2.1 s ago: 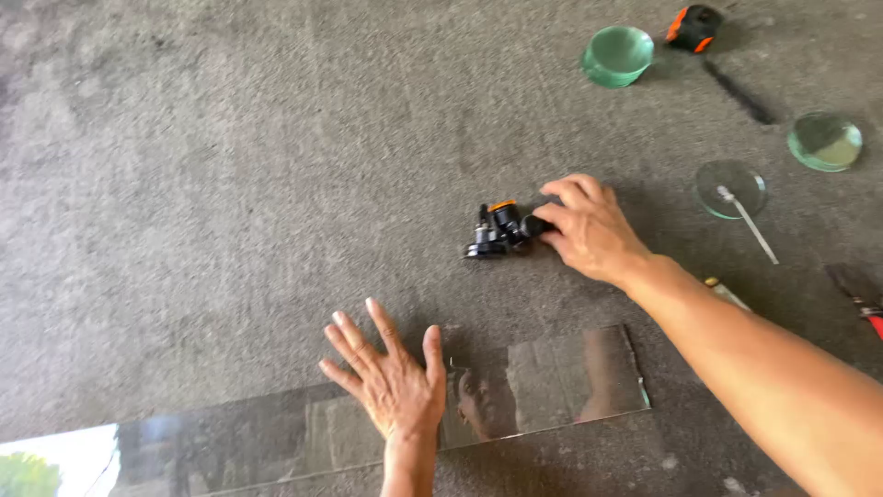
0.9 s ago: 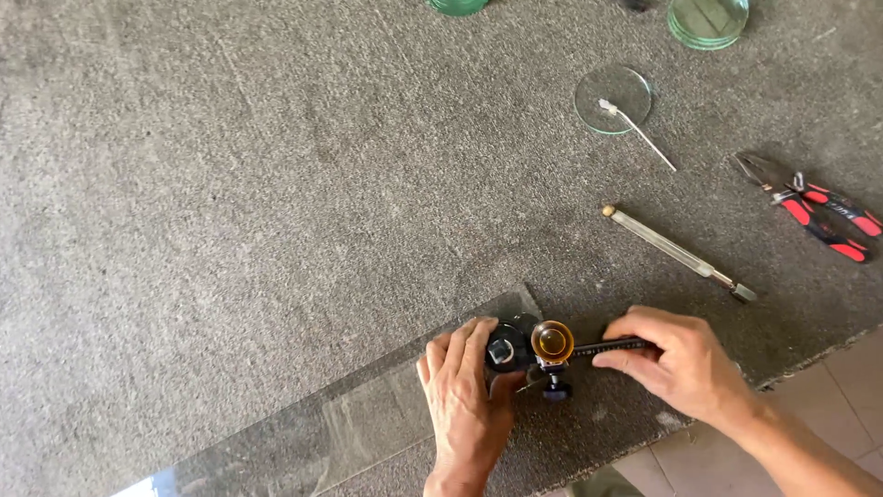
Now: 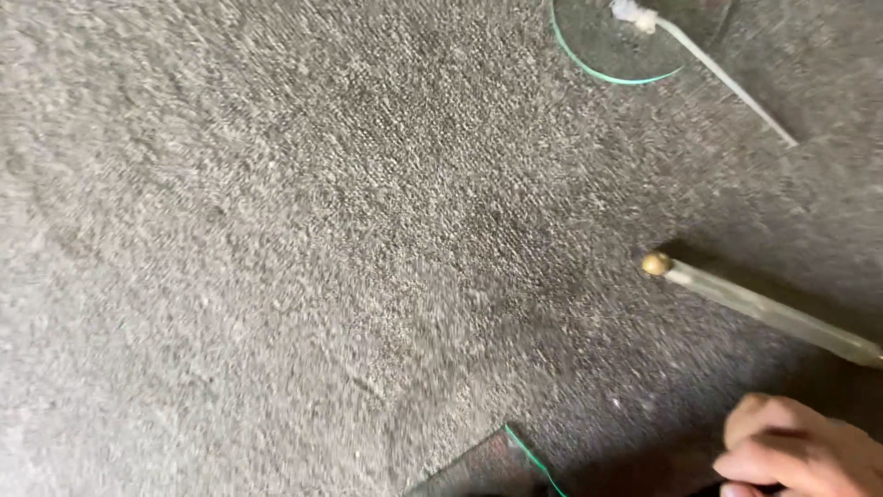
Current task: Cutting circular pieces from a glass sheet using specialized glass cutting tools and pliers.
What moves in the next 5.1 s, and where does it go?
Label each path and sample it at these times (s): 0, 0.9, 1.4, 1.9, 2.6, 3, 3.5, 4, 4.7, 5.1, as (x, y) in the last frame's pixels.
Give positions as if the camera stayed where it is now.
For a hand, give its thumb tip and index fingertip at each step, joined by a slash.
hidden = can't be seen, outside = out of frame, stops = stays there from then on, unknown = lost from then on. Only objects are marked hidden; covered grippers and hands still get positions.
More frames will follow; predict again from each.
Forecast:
white oil swab: (715, 66) (715, 66) (715, 66) (715, 66) (715, 66) (715, 66) (715, 66) outside outside outside

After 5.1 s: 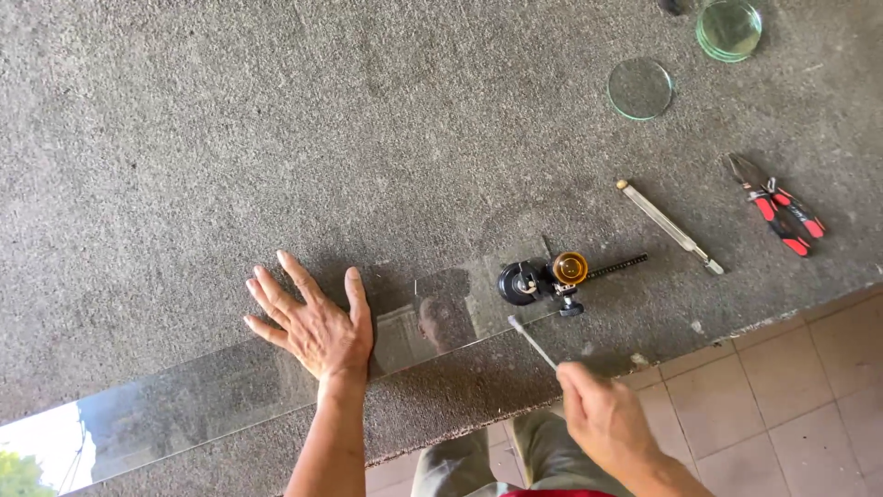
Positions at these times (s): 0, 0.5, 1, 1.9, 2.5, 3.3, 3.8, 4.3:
black and orange circle glass cutter: (560, 277) (560, 277) (560, 277) (560, 277) (560, 277) (563, 319) (569, 314) (576, 309)
white oil swab: (535, 344) (578, 327) (565, 346) (565, 232) (695, 134) (681, 118) stops
left hand: (354, 273)/(279, 255) (360, 273)/(286, 256) (363, 265)/(289, 247) (362, 257)/(289, 236) (367, 270)/(302, 245) unknown
right hand: (569, 377)/(566, 369) (601, 366)/(599, 361) (589, 382)/(588, 374) (604, 209)/(602, 209) (711, 170)/(714, 176) (605, 337)/(622, 325) (616, 390)/(608, 392) (612, 332)/(621, 328)

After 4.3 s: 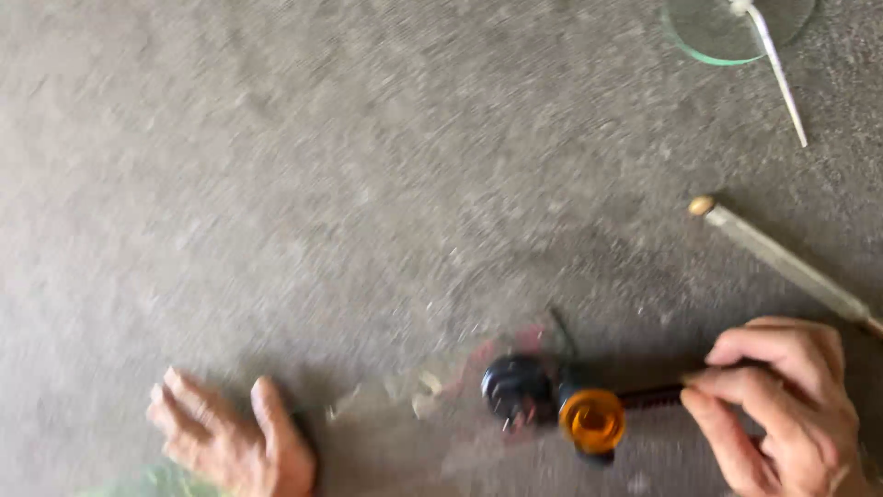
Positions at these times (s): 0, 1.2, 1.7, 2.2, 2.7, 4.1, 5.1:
black and orange circle glass cutter: (582, 410) outside outside (546, 349) (586, 368) (442, 210) (241, 303)
brass-tipped pen glass cutter: (789, 265) (789, 265) (789, 265) (789, 265) (789, 265) outside (610, 445)
right hand: (686, 398)/(701, 395) outside/(357, 444) (424, 389)/(381, 292) (619, 269)/(706, 164) (661, 354)/(770, 294) outside (662, 485)/(673, 452)

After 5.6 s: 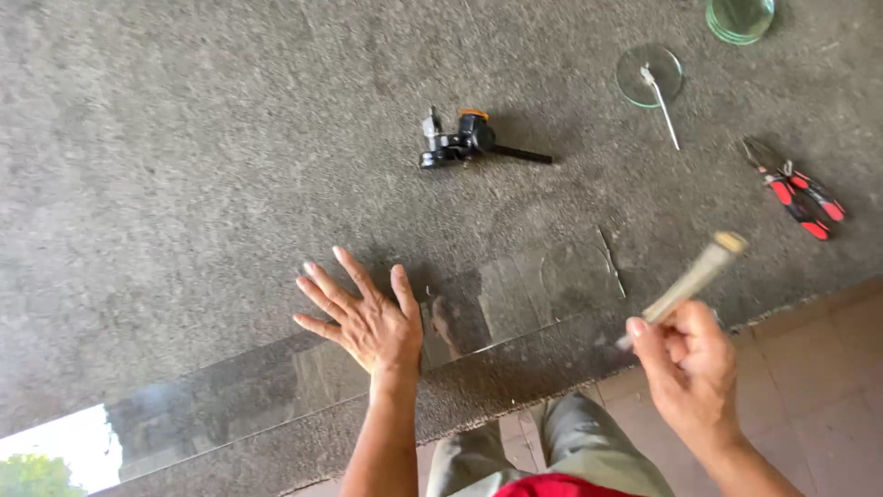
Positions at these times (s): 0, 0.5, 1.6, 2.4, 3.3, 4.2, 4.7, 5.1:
long glass strip: (304, 380) (304, 380) (304, 380) (304, 380) (304, 380) (306, 366) (353, 342) (365, 344)
brass-tipped pen glass cutter: (683, 290) (648, 346) (613, 362) (611, 292) (711, 296) (708, 317) (637, 352) (628, 342)
left hand: (398, 270)/(335, 251) (398, 268)/(338, 249) (400, 265)/(342, 245) (402, 253)/(344, 233) (412, 266)/(352, 244) (494, 317)/(512, 313) (490, 312)/(514, 309) (495, 308)/(518, 306)
right hand: (636, 327)/(643, 321) (607, 336)/(601, 322) (578, 335)/(594, 342) (571, 266)/(584, 271) (662, 283)/(652, 281) (692, 310)/(698, 322) (648, 350)/(640, 362) (638, 356)/(634, 366)

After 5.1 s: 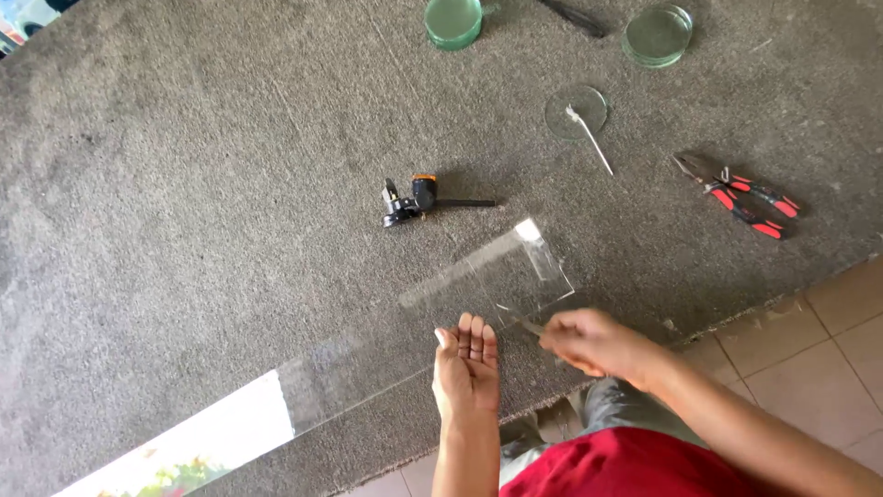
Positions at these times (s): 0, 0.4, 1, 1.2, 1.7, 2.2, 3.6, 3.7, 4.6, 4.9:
long glass strip: (317, 382) (321, 383) (315, 388) (378, 329) stops
brass-tipped pen glass cutter: (552, 338) (547, 320) (620, 320) (628, 318) (662, 176) (650, 155) stops
red and black pliers: (734, 195) (734, 195) (734, 195) (734, 195) (734, 195) (717, 203) (595, 436) (595, 439) (589, 450) (578, 440)
clear round glass piece: hidden hidden (583, 284) (584, 302) (537, 317) (538, 321) (564, 332) (565, 334) (547, 329) (543, 340)
left hand: (437, 334)/(459, 327) (437, 337)/(459, 330) (446, 336)/(465, 342) (526, 329)/(544, 335) (525, 319)/(525, 319) (529, 321)/(523, 316) (564, 352)/(528, 301) (564, 351)/(529, 300) (553, 327)/(541, 301) (549, 342)/(538, 279)
right hand: (547, 349)/(552, 358) (515, 308)/(525, 333) (583, 318)/(610, 337) (593, 337)/(631, 343) (650, 171)/(657, 153) (720, 241)/(746, 211) (590, 455)/(597, 459) (589, 455)/(595, 459) (589, 489)/(578, 465) (579, 469)/(576, 457)

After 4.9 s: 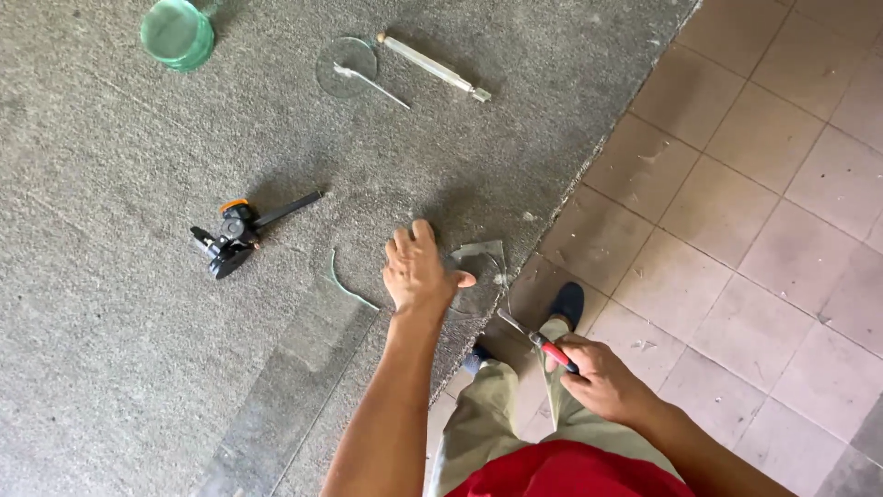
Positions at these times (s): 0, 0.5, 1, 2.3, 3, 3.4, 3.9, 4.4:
black and orange circle glass cutter: (239, 232) (239, 232) (239, 232) (239, 232) (239, 232) (239, 232) (239, 260) (322, 280)
long glass strip: (290, 387) (290, 387) (290, 387) (290, 387) (290, 387) outside outside outside
red and black pliers: (549, 348) (548, 344) (602, 347) (620, 83) (557, 21) (535, 38) stops
clear round glass piece: (472, 282) (474, 277) (449, 283) (381, 46) outside stops
left hand: (472, 282)/(426, 234) (473, 282)/(434, 240) (438, 280)/(430, 279) (394, 74)/(379, 68) outside (265, 417)/(222, 474) (275, 387)/(221, 430) (348, 307)/(280, 291)
right hand: (565, 371)/(557, 364) (561, 363)/(568, 361) (611, 374)/(610, 377) (620, 118)/(628, 100) (561, 53)/(570, 32) (400, 159)/(387, 146) (283, 233)/(289, 222) (387, 235)/(379, 227)

